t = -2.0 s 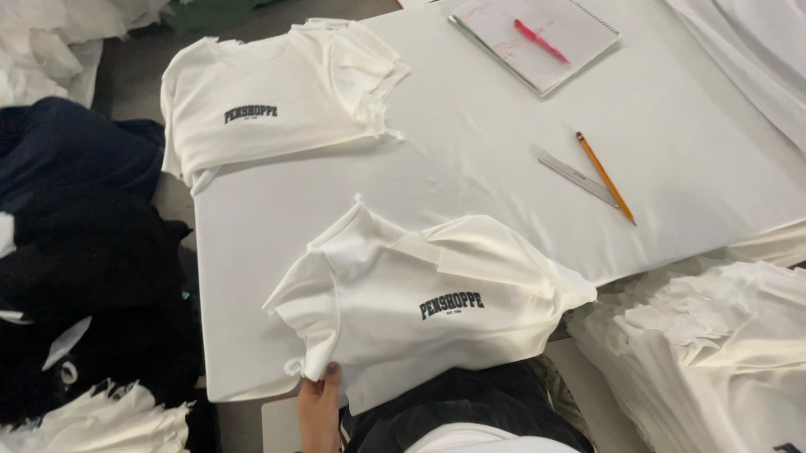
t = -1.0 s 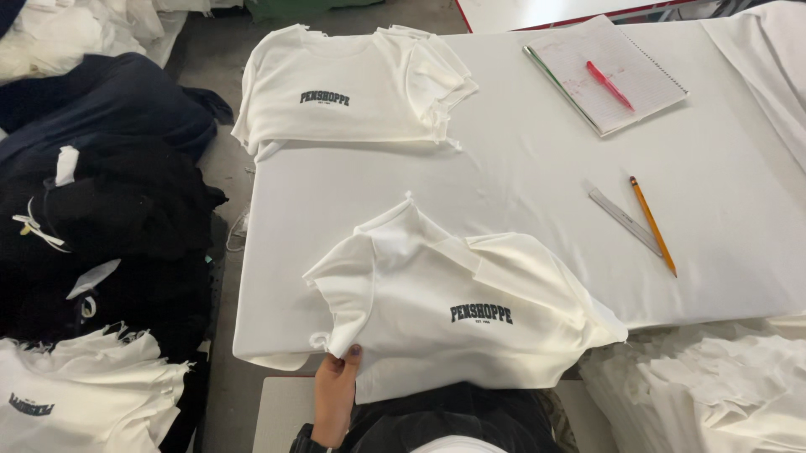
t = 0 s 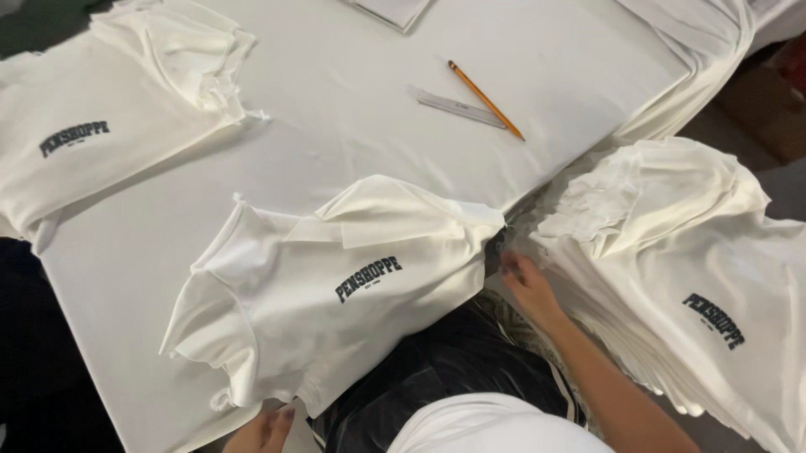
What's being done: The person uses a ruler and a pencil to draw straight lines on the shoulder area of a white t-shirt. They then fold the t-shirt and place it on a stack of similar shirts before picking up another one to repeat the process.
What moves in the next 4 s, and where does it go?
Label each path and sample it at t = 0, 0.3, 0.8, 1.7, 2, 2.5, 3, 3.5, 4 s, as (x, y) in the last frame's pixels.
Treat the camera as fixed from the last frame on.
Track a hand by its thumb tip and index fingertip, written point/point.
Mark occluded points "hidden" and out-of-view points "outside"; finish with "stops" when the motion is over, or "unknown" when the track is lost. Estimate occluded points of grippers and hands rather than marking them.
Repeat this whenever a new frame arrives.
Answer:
white Penshoppe t-shirt: (343, 287) (352, 282) (362, 275) (345, 264) (346, 271) (335, 281) (331, 283) (314, 297) (320, 288)
left hand: (296, 412)/(293, 422) (365, 262)/(357, 237) (391, 178)/(397, 167) (521, 244)/(482, 241) (477, 245)/(475, 226) (467, 228)/(460, 230) (453, 241)/(459, 223) (450, 261)/(439, 249) (449, 256)/(434, 251)
right hand: (507, 278)/(505, 265) (490, 251)/(493, 236) (503, 233)/(504, 230) (491, 248)/(496, 254) (477, 259)/(474, 259) (473, 260)/(476, 253) (463, 281)/(466, 270) (452, 283)/(447, 272) (451, 277)/(451, 270)

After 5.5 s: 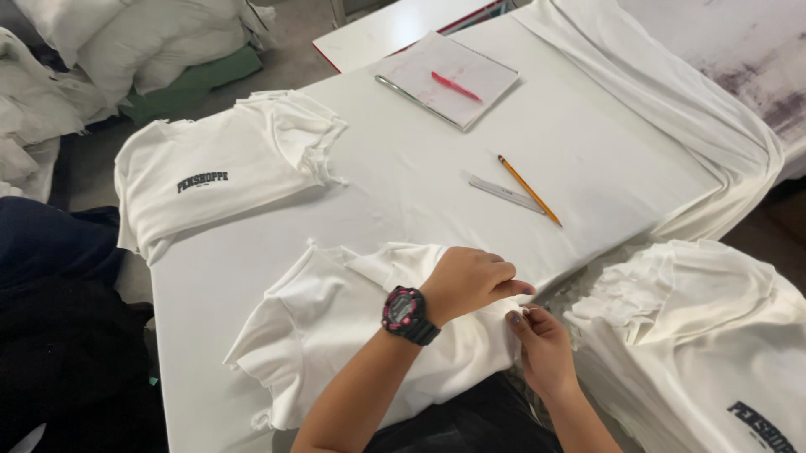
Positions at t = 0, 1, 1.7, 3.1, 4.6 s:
white Penshoppe t-shirt: (371, 327) (415, 320) (404, 334) (407, 325) (417, 317)
left hand: (531, 296)/(489, 296) (245, 342)/(236, 336) (310, 445)/(316, 446) (339, 420)/(347, 439) (309, 379)/(307, 403)
right hand: (514, 321)/(514, 321) (563, 302)/(568, 301) (561, 300)/(561, 295) (552, 301)/(551, 296) unknown

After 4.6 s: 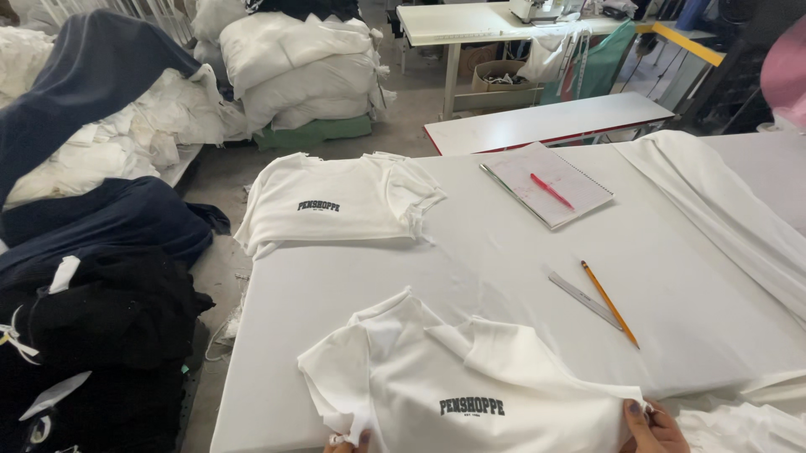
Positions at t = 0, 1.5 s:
left hand: (348, 405)/(337, 429) (453, 399)/(450, 398)

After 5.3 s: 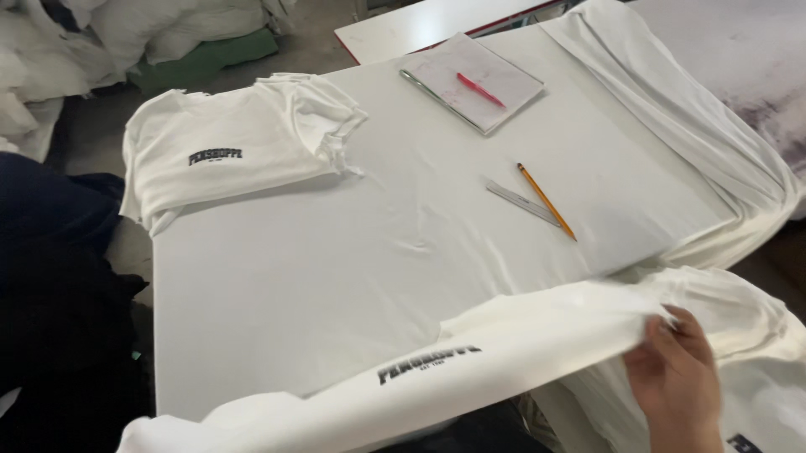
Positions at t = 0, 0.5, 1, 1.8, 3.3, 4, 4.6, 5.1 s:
white Penshoppe t-shirt: (422, 371) (388, 314) (372, 273) (364, 313) (362, 304) (358, 308) stops
right hand: (662, 339)/(689, 319) (596, 173)/(611, 170) (533, 252)/(540, 242) (489, 248)/(493, 241) (462, 222)/(474, 232) (451, 237)/(462, 236) (460, 237)/(474, 235) (499, 254)/(509, 233)

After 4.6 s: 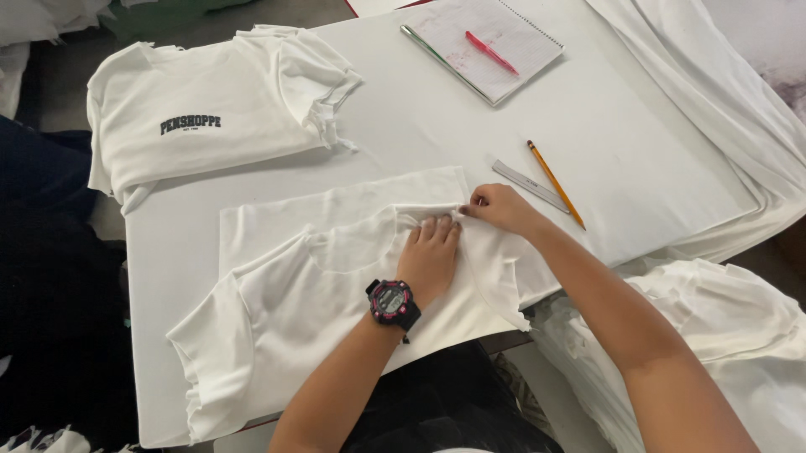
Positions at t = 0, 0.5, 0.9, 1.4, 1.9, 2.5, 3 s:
left hand: (458, 254)/(461, 228) (464, 249)/(463, 219) (458, 262)/(446, 225) (457, 263)/(445, 229) (456, 264)/(444, 230) (453, 263)/(449, 230) (454, 263)/(449, 235)
right hand: (459, 219)/(473, 217) (499, 237)/(511, 215) (455, 210)/(452, 208) (451, 217)/(454, 216) (456, 219)/(461, 216) (491, 236)/(491, 228) (515, 255)/(516, 231)

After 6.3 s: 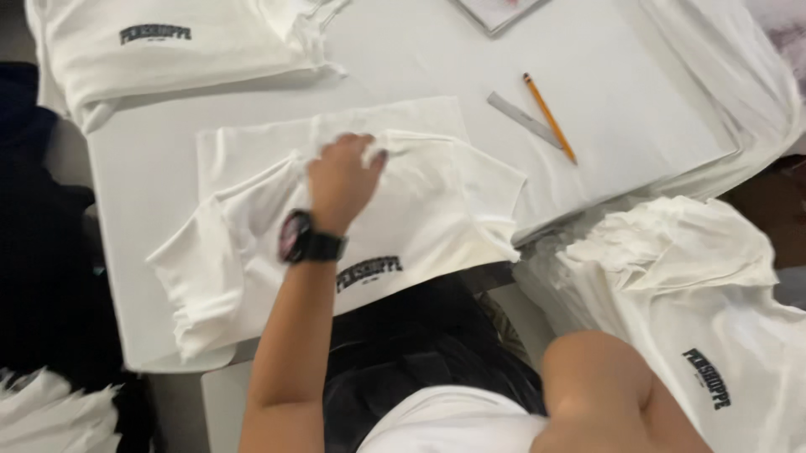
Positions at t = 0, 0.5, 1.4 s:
left hand: (382, 154)/(370, 141) (244, 176)/(224, 195) (206, 226)/(188, 228)
right hand: (608, 430)/(613, 395) (450, 205)/(450, 183) (455, 207)/(455, 186)

